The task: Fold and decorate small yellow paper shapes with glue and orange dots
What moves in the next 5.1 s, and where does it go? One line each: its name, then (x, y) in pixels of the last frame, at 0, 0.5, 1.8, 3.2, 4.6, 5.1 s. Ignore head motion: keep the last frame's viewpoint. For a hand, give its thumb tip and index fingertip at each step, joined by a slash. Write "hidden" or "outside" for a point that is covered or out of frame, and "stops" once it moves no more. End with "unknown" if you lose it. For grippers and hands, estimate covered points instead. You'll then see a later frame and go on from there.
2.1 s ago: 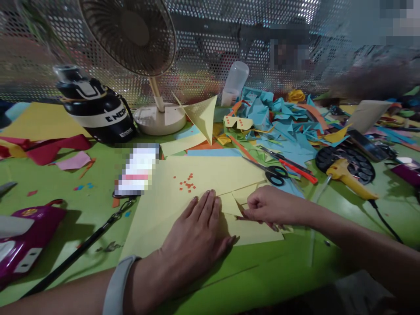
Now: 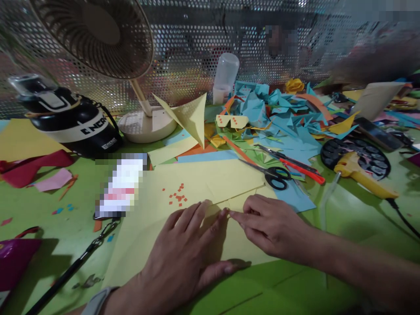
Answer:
folded yellow paper shape: (229, 208) (227, 208) (230, 208) (226, 209) (226, 214) (227, 199)
left hand: (237, 272)/(226, 211) (228, 287)/(225, 220) (227, 276)/(227, 219) (231, 271)/(228, 219) (229, 223)/(208, 258) (222, 206)/(211, 206)
right hand: (243, 225)/(228, 216) (243, 223)/(230, 214) (247, 212)/(234, 207) (224, 219)/(246, 222) (232, 220)/(248, 223) (239, 196)/(245, 194)

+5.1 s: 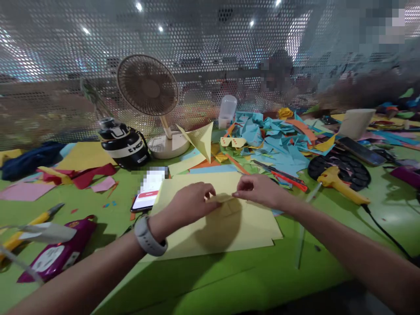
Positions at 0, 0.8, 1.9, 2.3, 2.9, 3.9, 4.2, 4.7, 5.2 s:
folded yellow paper shape: (224, 199) (236, 184) (225, 196) (225, 198) (229, 202) (227, 204) (225, 203) (224, 200) (223, 199)
left hand: (221, 203)/(213, 204) (225, 187)/(225, 188) (224, 194)/(222, 192) (223, 193)/(222, 195) (227, 198)/(227, 197) (231, 200)/(226, 207) (230, 198)/(229, 203) stops
right hand: (233, 197)/(239, 196) (233, 189)/(237, 196) (238, 195)/(227, 196) (236, 195)/(229, 195) (235, 188)/(235, 190) (233, 191)/(233, 193) (233, 193)/(232, 194) (232, 191)/(233, 191) (232, 186)/(237, 184)

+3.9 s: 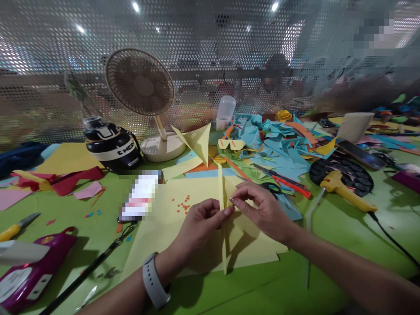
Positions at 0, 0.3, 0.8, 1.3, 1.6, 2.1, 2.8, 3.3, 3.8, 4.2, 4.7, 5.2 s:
folded yellow paper shape: (227, 214) (226, 213) (224, 208) (223, 207) (225, 213) (227, 216) (222, 218) (224, 225) (223, 225) (225, 220) (226, 212) (223, 211)
left hand: (233, 210)/(227, 216) (231, 207)/(230, 212) (231, 206)/(228, 211) (230, 205)/(227, 210) (230, 204)/(223, 214) (231, 207)/(225, 217) (227, 204)/(222, 214) (232, 215)/(227, 223) (227, 219)/(228, 220) (222, 210)/(222, 213) (223, 205)/(217, 206) (222, 203)/(215, 207)
right hand: (234, 198)/(234, 201) (234, 201)/(233, 202) (232, 198)/(234, 199) (233, 193)/(238, 190) (229, 199)/(239, 204) (228, 205)/(235, 209) (230, 199)/(236, 211) (230, 213)/(241, 218) (232, 214)/(239, 218) (237, 203)/(240, 208) (230, 206)/(234, 203) (232, 208)/(227, 204)

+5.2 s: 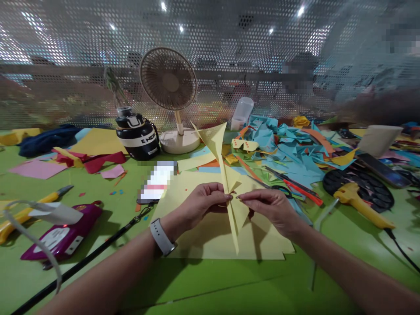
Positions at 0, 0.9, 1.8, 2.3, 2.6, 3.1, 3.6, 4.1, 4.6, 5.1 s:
folded yellow paper shape: (235, 205) (236, 206) (233, 207) (233, 208) (233, 208) (233, 211) (231, 210) (231, 210) (233, 209) (232, 215)
left hand: (235, 197)/(227, 200) (236, 200)/(227, 202) (234, 201)/(228, 193) (236, 202)/(229, 191) (236, 202)/(229, 192) (238, 204)/(230, 195) (238, 202)/(228, 194) (238, 200)/(227, 192) (239, 206)/(230, 194) (239, 212)/(235, 203)
right hand: (244, 203)/(239, 199) (243, 205)/(241, 203) (242, 207)/(240, 204) (241, 212)/(240, 210) (242, 215)/(240, 213) (243, 217)/(240, 216) (243, 207)/(242, 210) (235, 206)/(243, 219) (240, 212)/(245, 220) (240, 218)/(245, 226)

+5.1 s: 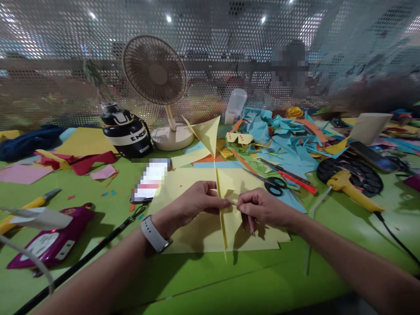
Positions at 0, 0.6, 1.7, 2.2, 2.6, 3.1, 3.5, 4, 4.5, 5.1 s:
folded yellow paper shape: (228, 209) (231, 208) (233, 200) (228, 237) (227, 222) (222, 188) (215, 184) (219, 186) (221, 183) (220, 178)
left hand: (234, 206)/(231, 197) (233, 202)/(229, 191) (234, 195)/(227, 189) (239, 229)/(231, 234) (229, 189)/(230, 208) (231, 183)/(232, 187) (220, 176)/(223, 181) (227, 182)/(230, 186) (231, 187)/(234, 188) (233, 190)/(236, 190)
right hand: (237, 211)/(242, 218) (238, 210)/(243, 216) (234, 198)/(240, 204) (263, 165)/(250, 183) (242, 217)/(248, 222) (229, 205)/(234, 206) (244, 200)/(238, 195) (236, 210)/(229, 207) (237, 190)/(239, 195) (233, 194)/(241, 198)

